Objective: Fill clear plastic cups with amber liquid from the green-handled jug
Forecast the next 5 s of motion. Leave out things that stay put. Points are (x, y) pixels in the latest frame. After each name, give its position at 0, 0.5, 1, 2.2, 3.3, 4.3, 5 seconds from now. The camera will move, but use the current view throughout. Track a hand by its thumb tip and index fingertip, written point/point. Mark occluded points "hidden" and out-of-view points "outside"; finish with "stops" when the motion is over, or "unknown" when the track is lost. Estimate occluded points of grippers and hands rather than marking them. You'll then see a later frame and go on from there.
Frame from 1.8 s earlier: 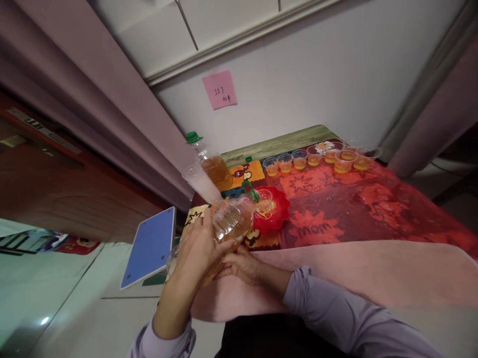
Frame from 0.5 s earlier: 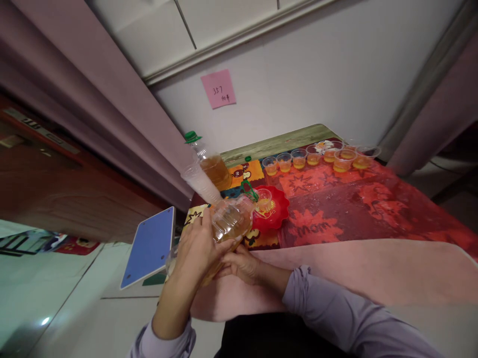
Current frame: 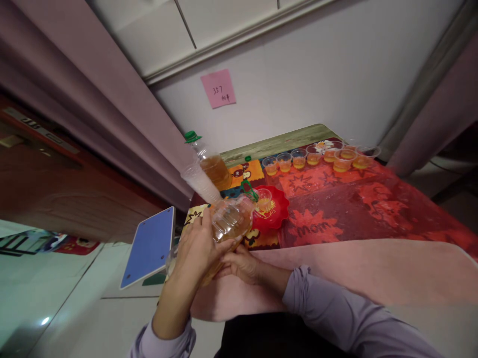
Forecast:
open clear jug with green handle: (227, 224) (227, 224) (227, 224) (208, 240) (181, 272) stops
clear plastic cup: (264, 201) (264, 201) (264, 201) (264, 201) (263, 200) (322, 165) (323, 167)
left hand: (227, 239)/(213, 213) (228, 238)/(212, 213) (228, 238)/(212, 213) (213, 259)/(178, 235) (192, 280)/(161, 271) (194, 280)/(157, 272) (196, 284)/(163, 271)
right hand: (214, 262)/(212, 243) (214, 263)/(212, 244) (215, 262)/(211, 243) (211, 275)/(217, 251) (258, 205)/(266, 190) (318, 164)/(327, 156) (224, 223)/(220, 211)

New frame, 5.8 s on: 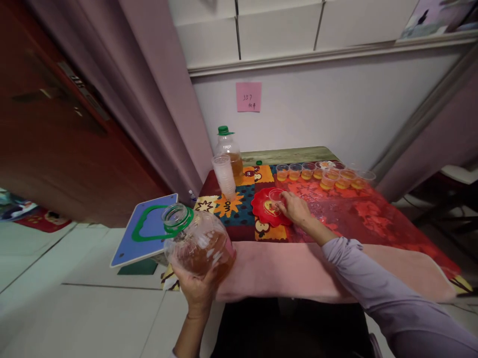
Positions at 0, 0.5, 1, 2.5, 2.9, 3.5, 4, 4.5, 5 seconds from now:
open clear jug with green handle: (200, 246) (212, 231) (222, 219) (243, 211) (243, 211) (244, 210) stops
right hand: (278, 203)/(279, 197) (242, 235)/(242, 218) (226, 254)/(227, 237) unknown

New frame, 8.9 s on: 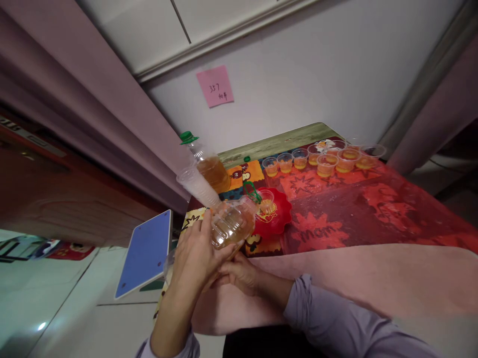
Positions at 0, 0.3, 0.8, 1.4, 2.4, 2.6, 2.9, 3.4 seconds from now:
open clear jug with green handle: (228, 227) (228, 227) (228, 226) (228, 226) (227, 227) (219, 231) (193, 246) hidden
left hand: (229, 241)/(212, 210) (229, 241)/(211, 211) (229, 241)/(212, 211) (229, 242)/(212, 212) (230, 242)/(203, 209) (223, 251)/(187, 221) (201, 262)/(174, 248) unknown
right hand: (209, 270)/(207, 246) (209, 271)/(208, 247) (208, 271)/(207, 245) (208, 276)/(207, 244) (206, 272)/(207, 236) unknown

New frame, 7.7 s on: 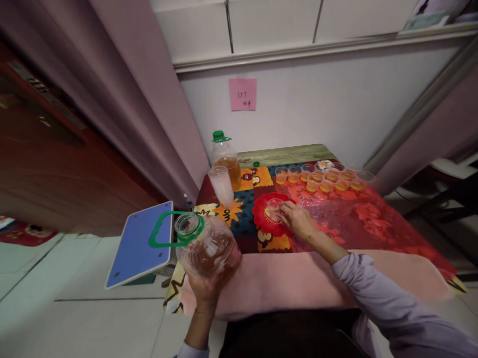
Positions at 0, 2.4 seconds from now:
open clear jug with green handle: (208, 248) (239, 228)
left hand: (221, 261)/(193, 246) (242, 244)/(219, 217)
right hand: (278, 212)/(277, 214) (236, 259)/(229, 236)

